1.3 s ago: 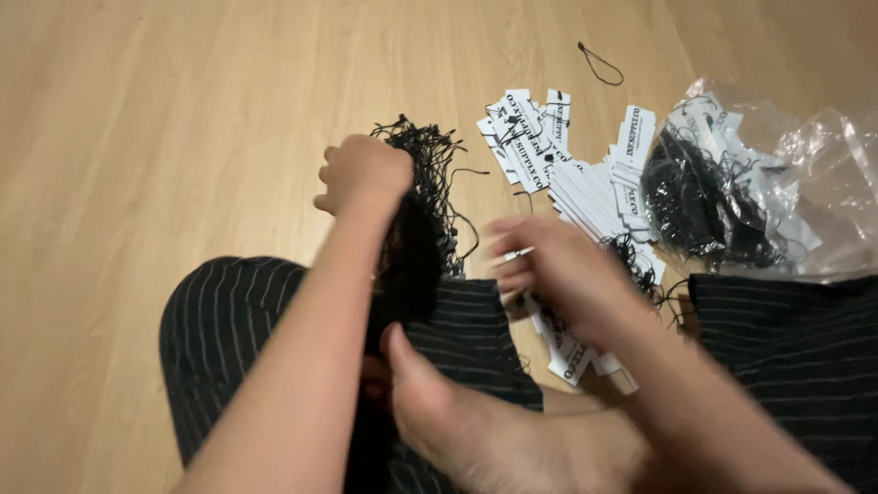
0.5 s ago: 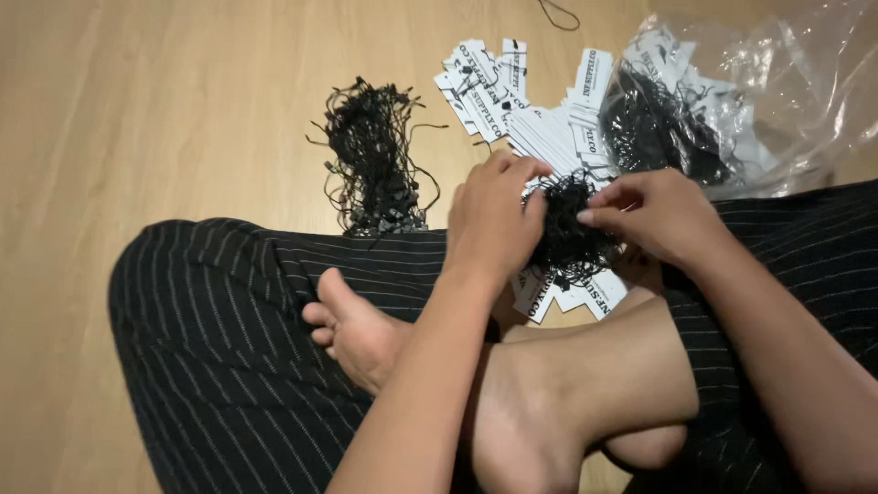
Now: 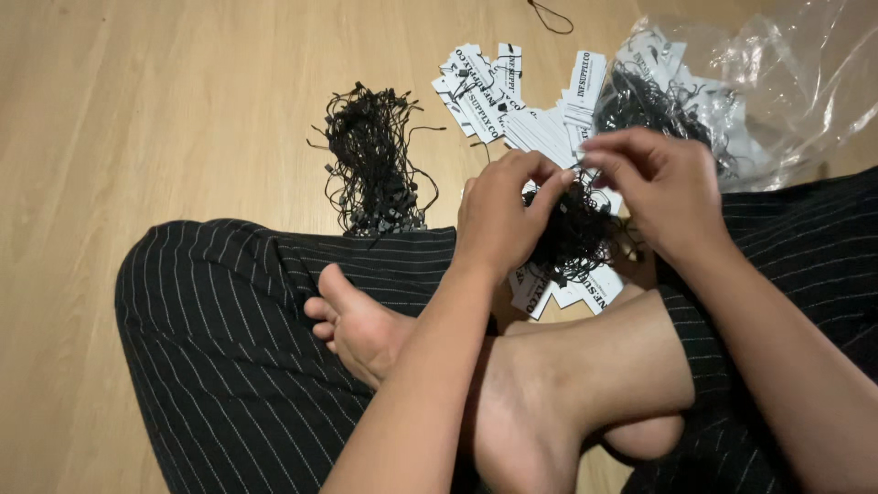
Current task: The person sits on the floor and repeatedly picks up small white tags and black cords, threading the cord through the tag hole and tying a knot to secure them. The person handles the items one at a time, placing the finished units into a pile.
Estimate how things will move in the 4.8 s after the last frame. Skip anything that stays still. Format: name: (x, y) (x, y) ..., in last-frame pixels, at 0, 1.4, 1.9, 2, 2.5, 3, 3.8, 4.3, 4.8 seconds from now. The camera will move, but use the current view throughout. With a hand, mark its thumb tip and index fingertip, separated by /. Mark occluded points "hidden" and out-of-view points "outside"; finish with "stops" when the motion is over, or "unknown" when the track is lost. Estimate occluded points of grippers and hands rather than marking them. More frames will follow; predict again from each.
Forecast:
tangled ball of black cords: (569, 231) (551, 215) (543, 211) (543, 213) (520, 217) (548, 220) (552, 217) (555, 210) (557, 209)
left hand: (572, 177)/(560, 183) (540, 186)/(540, 181) (527, 141)/(530, 159) (532, 152)/(536, 163) (472, 161)/(490, 161) (555, 167)/(559, 173) (553, 177)/(559, 168) (550, 184)/(554, 122) (543, 145)/(554, 165)
right hand: (591, 156)/(588, 145) (620, 137)/(635, 114) (626, 199)/(629, 210) (641, 147)/(623, 190) (739, 121)/(722, 105) (568, 170)/(560, 166) (580, 169)/(580, 158) (626, 114)/(607, 115) (696, 100)/(686, 96)

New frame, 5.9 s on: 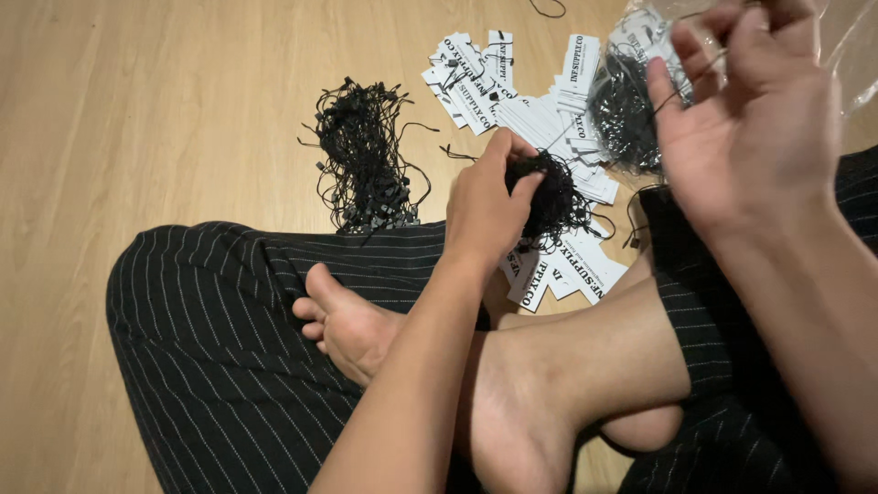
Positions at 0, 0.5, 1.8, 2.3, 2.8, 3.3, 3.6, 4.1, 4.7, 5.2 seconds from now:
tangled ball of black cords: (546, 200) (538, 206) (528, 221) (528, 221) (528, 221) (528, 221) (528, 221) (525, 208) (510, 208) (512, 212)
small bunch of straightened black cords: (693, 80) (709, 121) (537, 150) (567, 145) (571, 162) (545, 156) (540, 160) (448, 149) (413, 163) (449, 154)
left hand: (534, 174)/(529, 163) (543, 146)/(518, 164) (491, 107)/(522, 92) (548, 137)/(561, 171) (561, 159)/(566, 202) (532, 129)/(567, 127) (531, 127)/(559, 121) (418, 113)/(444, 100) (375, 127)/(402, 114) (437, 123)/(467, 122)
right hand: (729, 13)/(759, 3) (734, 98)/(765, 57) (538, 138)/(517, 127) (586, 134)/(576, 141) (594, 144)/(591, 129) (568, 134)/(525, 150) (548, 168)/(539, 176) (552, 164)/(554, 175) (545, 194)/(565, 171) (545, 207)/(546, 201)

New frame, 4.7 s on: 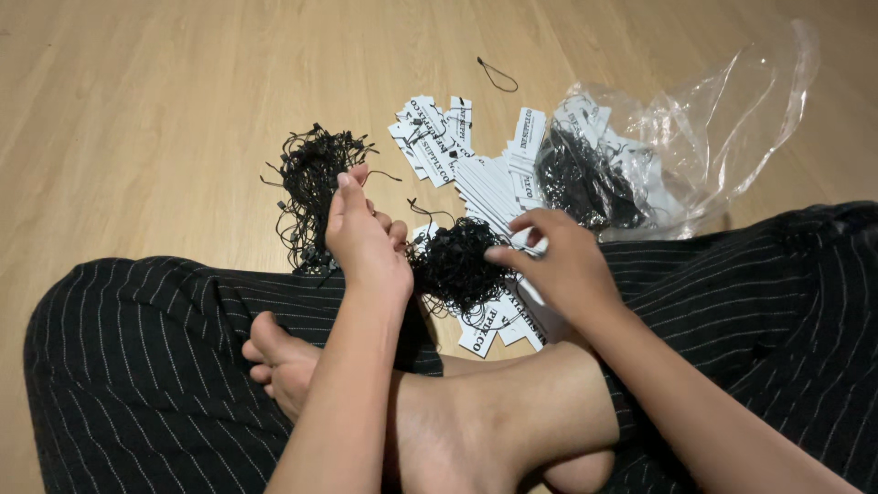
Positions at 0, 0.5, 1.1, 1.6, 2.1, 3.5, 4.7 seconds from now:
tangled ball of black cords: (461, 262) (464, 264) (482, 274) (470, 281) (464, 269) (466, 265) (432, 268)
small bunch of straightened black cords: (373, 213) (408, 208) (494, 200) (478, 203) (447, 180) (449, 170) (493, 190)
left hand: (339, 178)/(366, 168) (398, 180)/(425, 180) (501, 206)/(510, 214) (488, 205)/(487, 232) (446, 183)/(452, 205) (443, 178)/(465, 198) (488, 190)/(495, 216)
right hand: (494, 249)/(511, 229) (494, 259)/(495, 254) (508, 216)/(509, 197) (507, 212)/(505, 186) (550, 192)/(566, 179) (551, 273)/(545, 262) (496, 246)/(500, 224)

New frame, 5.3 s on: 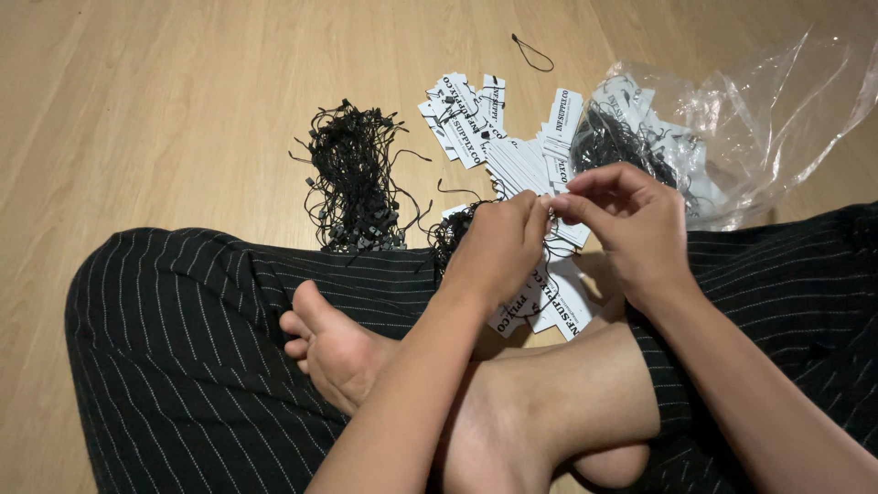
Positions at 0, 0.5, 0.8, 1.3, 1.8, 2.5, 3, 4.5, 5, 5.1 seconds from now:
tangled ball of black cords: (475, 244) (504, 247) (508, 247) (497, 245) (503, 244) (503, 246) (511, 246) (516, 242) stops
small bunch of straightened black cords: (546, 206) (488, 150) (487, 133) (380, 165) (401, 207) (476, 173) (477, 160) (369, 177) stops
left hand: (539, 196)/(539, 235) (468, 125)/(495, 145) (432, 89)/(464, 104) (324, 135)/(358, 133) (373, 188)/(389, 180) (497, 176)/(507, 185) (493, 156)/(511, 164) (319, 154)/(346, 154) (316, 155)/(342, 154) (323, 150)/(349, 151)
right hand: (556, 200)/(572, 184) (511, 200)/(519, 156) (526, 198)/(520, 220) (560, 213)/(556, 198) (447, 230)/(442, 234) (504, 175)/(506, 170) (496, 196)/(512, 177) (524, 207)/(519, 194) (558, 178)/(548, 185) (558, 177)/(550, 177)

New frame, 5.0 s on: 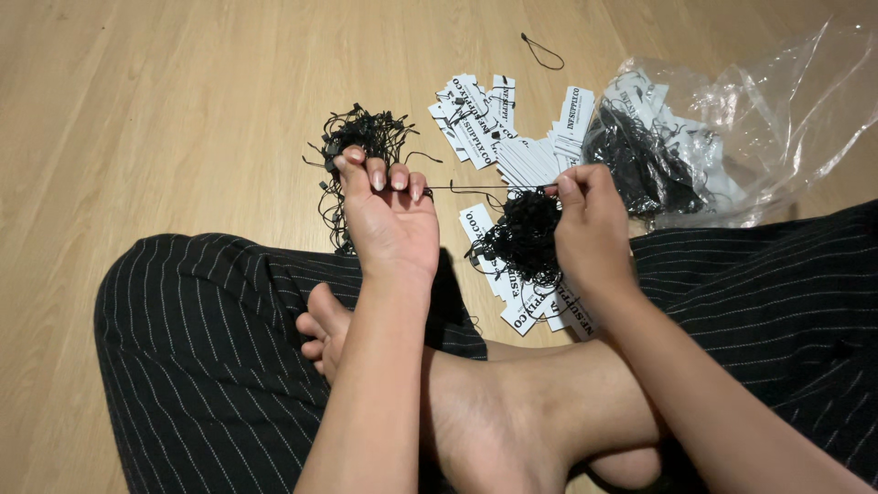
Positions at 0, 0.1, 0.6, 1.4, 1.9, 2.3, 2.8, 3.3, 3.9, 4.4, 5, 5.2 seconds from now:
tangled ball of black cords: (530, 237) (530, 239) (532, 243) (530, 247) (532, 246) (535, 251) (535, 238) (548, 248) (550, 253) stops
small bunch of straightened black cords: (381, 180) (386, 180) (368, 189) (413, 190) (453, 156) (503, 174) (417, 171) (381, 172) (403, 183) (459, 177) (497, 154) (483, 159)
left hand: (328, 160)/(354, 158) (335, 155)/(360, 155) (313, 169)/(340, 166) (372, 163)/(394, 163) (455, 147)/(490, 162) (515, 171)/(530, 198) (374, 144)/(403, 144) (357, 162)/(386, 165) (377, 166)/(405, 164) (456, 171)/(480, 188) (512, 162)/(530, 177) (474, 150)/(501, 165)
right hand: (569, 178)/(559, 185) (569, 177)/(561, 176) (574, 191)/(564, 193) (511, 243)/(514, 239) (526, 186)/(540, 162) (517, 181)/(535, 173) (506, 250)/(505, 243) (550, 207)/(549, 221) (532, 232)/(529, 228) (522, 235)/(528, 232) (498, 154)/(506, 137) (522, 181)/(511, 193)

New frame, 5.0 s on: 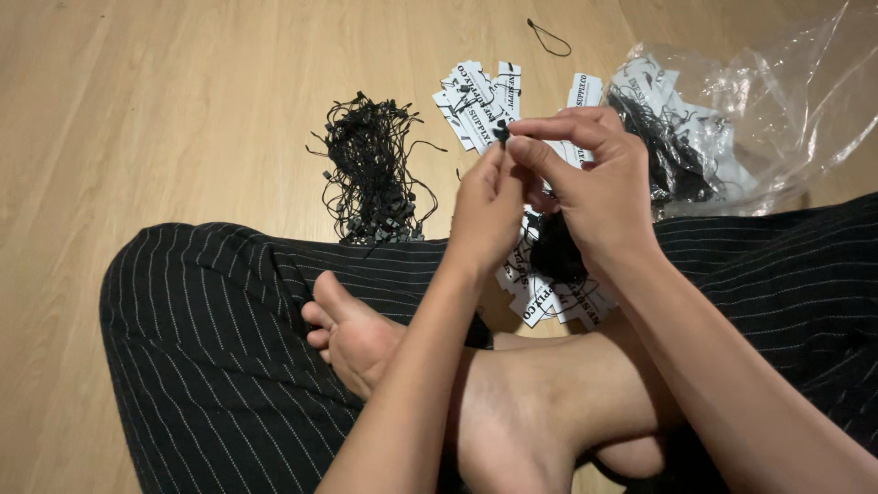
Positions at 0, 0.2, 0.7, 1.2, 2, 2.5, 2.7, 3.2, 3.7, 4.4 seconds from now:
small bunch of straightened black cords: (503, 140) (489, 146) (405, 184) (451, 201) (464, 187) (477, 187) (489, 197) (504, 201) (521, 201) (414, 197)
left hand: (519, 149)/(537, 164) (480, 136)/(507, 153) (354, 167)/(377, 159) (437, 156)/(444, 169) (438, 161)/(460, 158) (463, 156)/(474, 164) (486, 153)/(501, 174) (496, 160)/(516, 183) (525, 170)/(555, 201) (346, 173)/(375, 176)
right hand: (505, 139)/(514, 122) (529, 169)/(517, 181) (571, 212)/(565, 203) (525, 234)/(524, 223) (526, 219)/(533, 219) (503, 200)/(496, 196) (492, 214)/(498, 209) (563, 144)/(553, 139) (537, 124)/(541, 113) (542, 198)/(538, 196)

